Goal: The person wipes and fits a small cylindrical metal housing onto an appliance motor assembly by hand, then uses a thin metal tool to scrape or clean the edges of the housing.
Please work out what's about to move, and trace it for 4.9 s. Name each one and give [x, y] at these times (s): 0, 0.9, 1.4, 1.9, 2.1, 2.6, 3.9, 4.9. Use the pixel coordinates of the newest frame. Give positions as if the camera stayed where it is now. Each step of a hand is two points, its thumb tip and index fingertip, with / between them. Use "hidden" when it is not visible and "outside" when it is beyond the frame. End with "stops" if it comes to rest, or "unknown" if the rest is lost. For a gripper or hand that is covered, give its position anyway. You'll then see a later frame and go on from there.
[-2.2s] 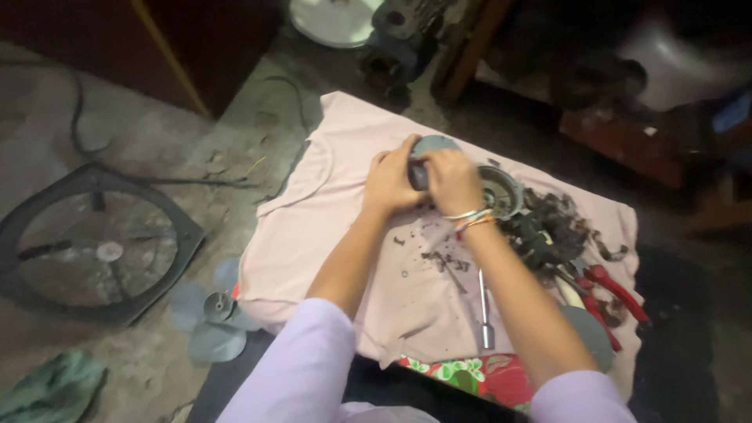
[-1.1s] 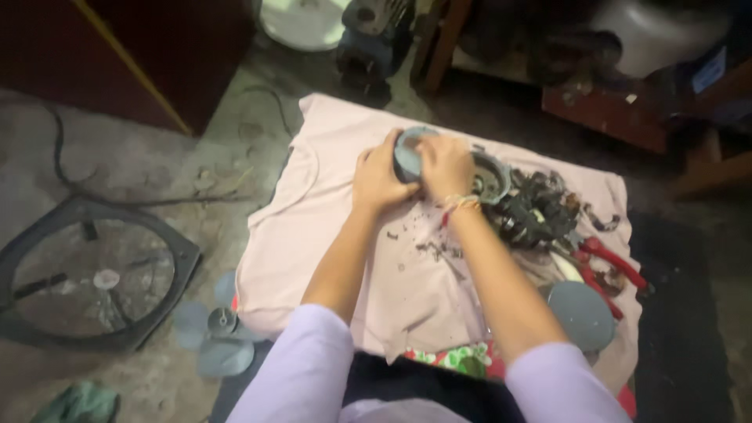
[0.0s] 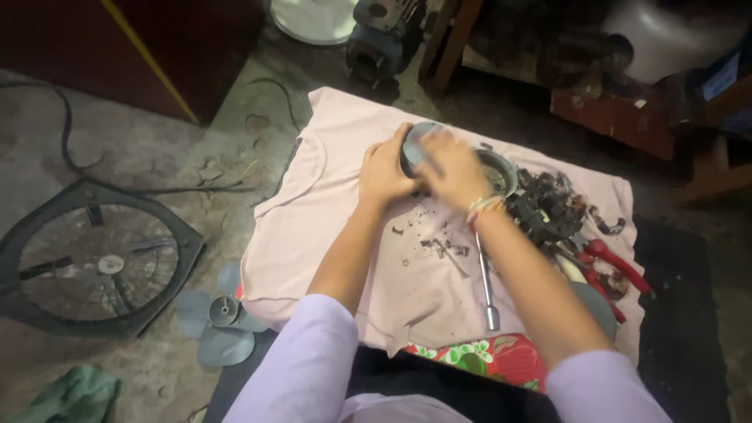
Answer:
right hand: [420, 171]/[422, 140] [406, 182]/[427, 131] [395, 186]/[432, 130] [401, 178]/[438, 130] [390, 196]/[424, 139] [394, 185]/[427, 136] [393, 208]/[422, 148] [393, 210]/[424, 149]

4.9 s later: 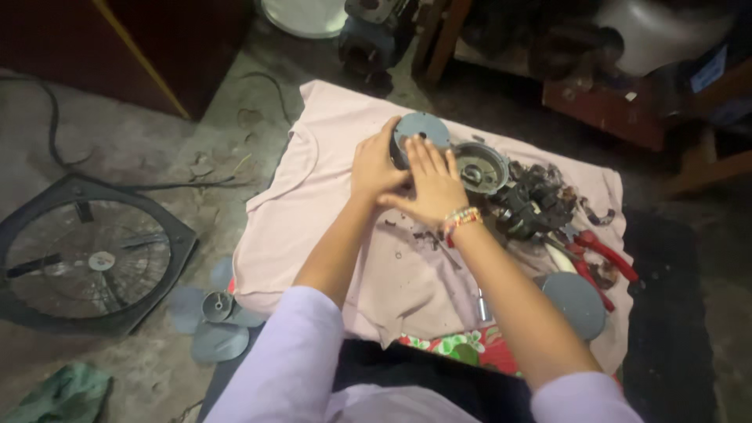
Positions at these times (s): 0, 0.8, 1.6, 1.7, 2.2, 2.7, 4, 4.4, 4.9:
right hand: [383, 201]/[413, 140] [385, 159]/[423, 111] [387, 174]/[415, 124] [384, 153]/[419, 109] [391, 150]/[427, 106] [390, 166]/[415, 117] [372, 189]/[404, 134] [375, 179]/[412, 123] [383, 198]/[402, 142]

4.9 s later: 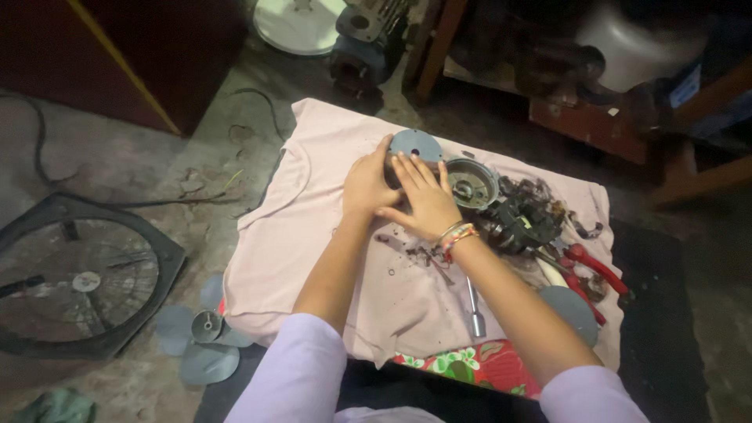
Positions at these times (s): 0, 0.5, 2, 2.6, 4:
thin flat brown scraping tool: hidden hidden [435, 151] [411, 170] [428, 160]
left hand: [402, 190]/[390, 134] [401, 187]/[390, 137] [411, 191]/[392, 137] [409, 188]/[392, 139] [419, 196]/[392, 141]
right hand: [381, 214]/[399, 160] [397, 187]/[404, 148] [408, 173]/[437, 137] [395, 208]/[407, 167] [408, 190]/[425, 164]

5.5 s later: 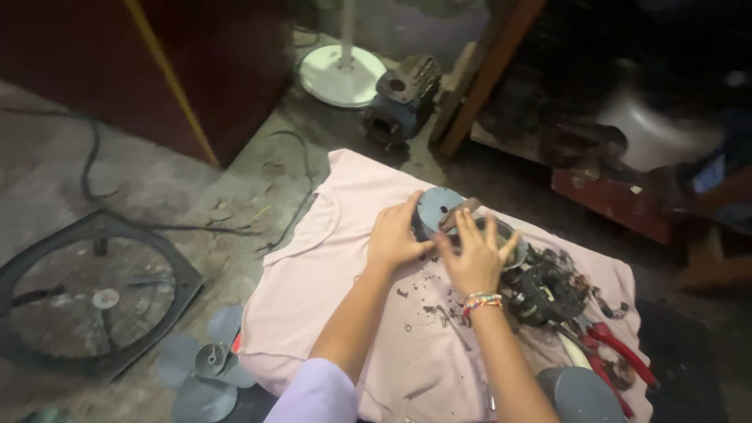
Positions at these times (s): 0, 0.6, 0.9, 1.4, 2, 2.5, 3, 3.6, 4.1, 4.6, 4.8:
thin flat brown scraping tool: [458, 214] [434, 226] [441, 222] [455, 217] [481, 229] [492, 220] [435, 201] [436, 206] [432, 204] [436, 213] [432, 217]
right hand: [435, 233]/[458, 210] [410, 263]/[434, 227] [422, 248]/[440, 222] [430, 243]/[451, 216] [464, 246]/[475, 230] [494, 225]/[498, 234] [428, 228]/[441, 207] [459, 218]/[445, 203] [459, 216]/[446, 200] [459, 220]/[452, 208] [444, 227]/[442, 210]

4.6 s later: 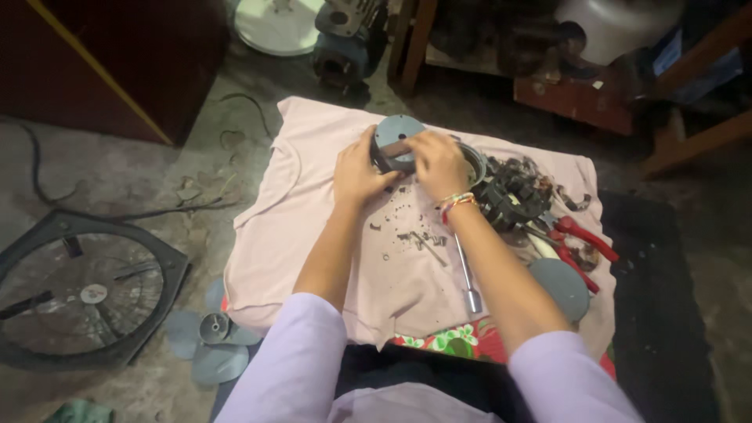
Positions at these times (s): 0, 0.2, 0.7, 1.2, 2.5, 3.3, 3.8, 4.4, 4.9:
thin flat brown scraping tool: [398, 148] [395, 152] [399, 142] [406, 129] [419, 136] [422, 138] [417, 135] [429, 132] [418, 130]
left hand: [400, 176]/[372, 124] [398, 172]/[372, 128] [388, 171]/[373, 127] [391, 166]/[372, 124] [395, 177]/[371, 126] [397, 177]/[373, 127] [393, 178]/[373, 128] [387, 171]/[376, 122] [388, 164]/[375, 125]
right hand: [422, 151]/[414, 141] [408, 161]/[404, 144] [381, 169]/[399, 141] [368, 159]/[402, 125] [381, 171]/[408, 138] [384, 171]/[419, 129] [377, 173]/[414, 130] [376, 171]/[415, 127] [379, 152]/[410, 122]

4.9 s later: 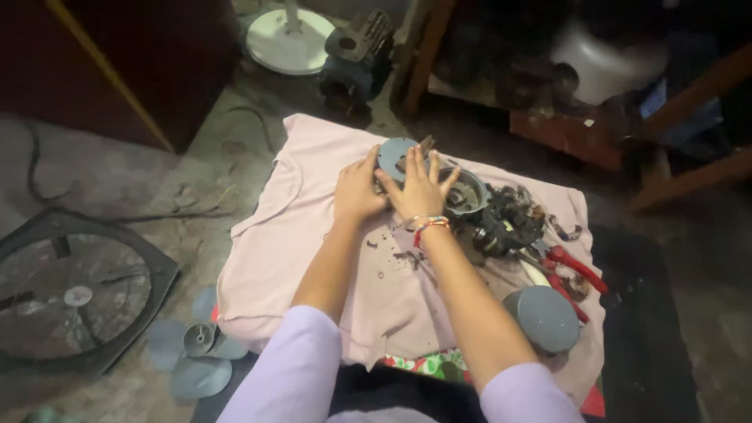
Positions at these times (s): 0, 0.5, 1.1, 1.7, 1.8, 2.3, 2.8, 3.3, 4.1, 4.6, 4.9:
left hand: [388, 183]/[377, 145] [394, 193]/[372, 145] [394, 201]/[374, 149] [397, 212]/[376, 148] [401, 209]/[377, 145] [400, 207]/[378, 149] [395, 207]/[374, 150] [398, 202]/[377, 148] [395, 200]/[380, 146] [389, 186]/[383, 144] [387, 195]/[384, 150]
right hand: [380, 171]/[410, 144] [397, 164]/[399, 152] [404, 164]/[403, 158] [398, 178]/[396, 170] [398, 183]/[394, 176] [407, 176]/[401, 173] [406, 187]/[405, 152] [407, 192]/[402, 146] [373, 232]/[395, 165] [362, 222]/[389, 171] [359, 189]/[389, 137]

